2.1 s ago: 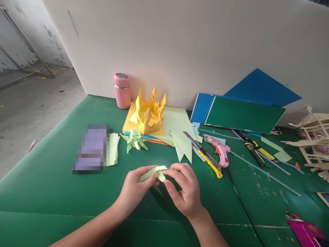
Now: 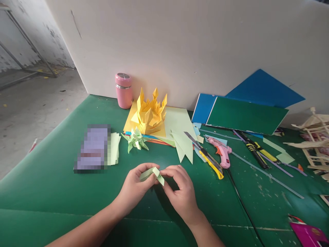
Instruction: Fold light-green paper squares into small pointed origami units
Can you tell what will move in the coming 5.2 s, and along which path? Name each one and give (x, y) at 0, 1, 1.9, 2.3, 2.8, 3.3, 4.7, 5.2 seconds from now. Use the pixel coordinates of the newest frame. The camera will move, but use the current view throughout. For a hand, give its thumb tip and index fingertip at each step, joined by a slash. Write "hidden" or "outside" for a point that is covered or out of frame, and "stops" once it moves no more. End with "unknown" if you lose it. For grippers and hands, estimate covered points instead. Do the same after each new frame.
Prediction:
right hand: (163, 176)/(159, 176) (161, 175)/(157, 176) (165, 174)/(159, 173) (163, 176)/(161, 178) (165, 175)/(169, 183) (161, 175)/(163, 179) (164, 171)/(165, 180) (160, 181)/(157, 168)

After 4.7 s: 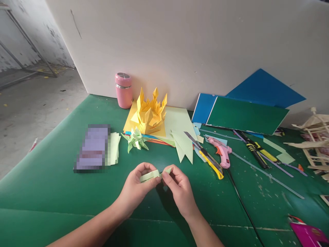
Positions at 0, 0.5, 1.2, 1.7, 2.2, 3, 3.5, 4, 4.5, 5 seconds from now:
light-green folded paper origami unit: (156, 175) (155, 176) (157, 179) (156, 177) (156, 173) (155, 170) (152, 168) (153, 168) (161, 174) (162, 173)
left hand: (163, 176)/(156, 174) (158, 176)/(156, 172) (165, 182)/(160, 176) (163, 176)/(160, 172) (160, 174)/(153, 168) (162, 172)/(153, 165) (157, 166)/(150, 162) (157, 168)/(144, 164) (162, 177)/(158, 173) (162, 174)/(160, 174)
right hand: (164, 171)/(165, 180) (160, 181)/(156, 168) (169, 179)/(165, 183) (170, 179)/(164, 183) (160, 175)/(160, 171) (156, 176)/(159, 179) (156, 176)/(155, 181) (158, 176)/(155, 181) (164, 174)/(164, 159) (166, 171)/(166, 162)

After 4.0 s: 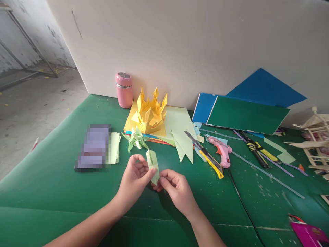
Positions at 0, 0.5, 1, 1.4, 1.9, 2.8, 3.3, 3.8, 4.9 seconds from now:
light-green folded paper origami unit: (153, 167) (162, 173) (162, 173) (160, 174) (159, 175) (159, 173) (156, 172) stops
left hand: (157, 167)/(144, 163) (162, 177)/(159, 173) (163, 173)/(160, 173) (161, 169)/(160, 172) (161, 170)/(156, 178) (162, 171)/(155, 176) (161, 168)/(155, 172) (162, 173)/(161, 169) (162, 170)/(160, 164)
right hand: (158, 175)/(155, 180) (164, 173)/(165, 159) (167, 170)/(167, 161) (164, 172)/(166, 171) (161, 174)/(160, 171) (162, 173)/(165, 166) (164, 175)/(158, 178) (164, 176)/(159, 180) (166, 176)/(162, 172)

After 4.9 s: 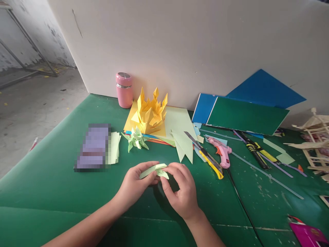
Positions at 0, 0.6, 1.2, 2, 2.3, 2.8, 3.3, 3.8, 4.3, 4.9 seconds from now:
light-green folded paper origami unit: (155, 171) (154, 170) (155, 173) (154, 174) (153, 175) (155, 176) (157, 177) stops
left hand: (162, 170)/(160, 164) (161, 169)/(159, 164) (163, 170)/(160, 167) (160, 170)/(159, 171) (161, 173)/(157, 171) (162, 175)/(158, 172) (163, 175)/(161, 174) (163, 177)/(161, 174) (162, 179)/(160, 178) (163, 178)/(161, 181)
right hand: (165, 176)/(162, 173) (164, 178)/(156, 173) (159, 176)/(160, 173) (162, 175)/(157, 176) (162, 175)/(157, 175) (163, 175)/(158, 174) (161, 176)/(163, 180) (164, 175)/(163, 176) (164, 175)/(166, 180) (165, 174)/(167, 182)

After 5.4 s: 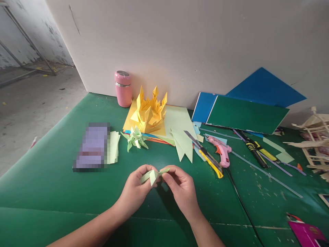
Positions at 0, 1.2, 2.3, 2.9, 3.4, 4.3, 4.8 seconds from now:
light-green folded paper origami unit: (155, 176) (154, 174) (156, 172) (156, 174) (154, 174) (159, 171) (160, 171)
left hand: (162, 176)/(158, 177) (162, 174)/(154, 171) (161, 172)/(151, 159) (161, 172)/(149, 161) (159, 168)/(151, 161) (164, 176)/(155, 167) (164, 174)/(156, 167)
right hand: (163, 171)/(161, 176) (164, 170)/(162, 179) (164, 179)/(160, 180) (161, 175)/(165, 175) (160, 176)/(163, 177) (165, 171)/(165, 168) (165, 174)/(166, 173)

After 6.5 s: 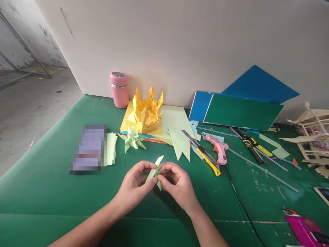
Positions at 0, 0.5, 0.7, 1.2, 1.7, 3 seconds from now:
left hand: (159, 176)/(157, 170) (157, 172)/(157, 168) (155, 174)/(157, 169) (152, 171)/(153, 176) (154, 174)/(154, 174) (152, 172)/(155, 180)
right hand: (158, 177)/(159, 175) (162, 174)/(160, 175) (164, 172)/(161, 175) (163, 170)/(159, 175) (164, 170)/(160, 176) (164, 173)/(162, 178)

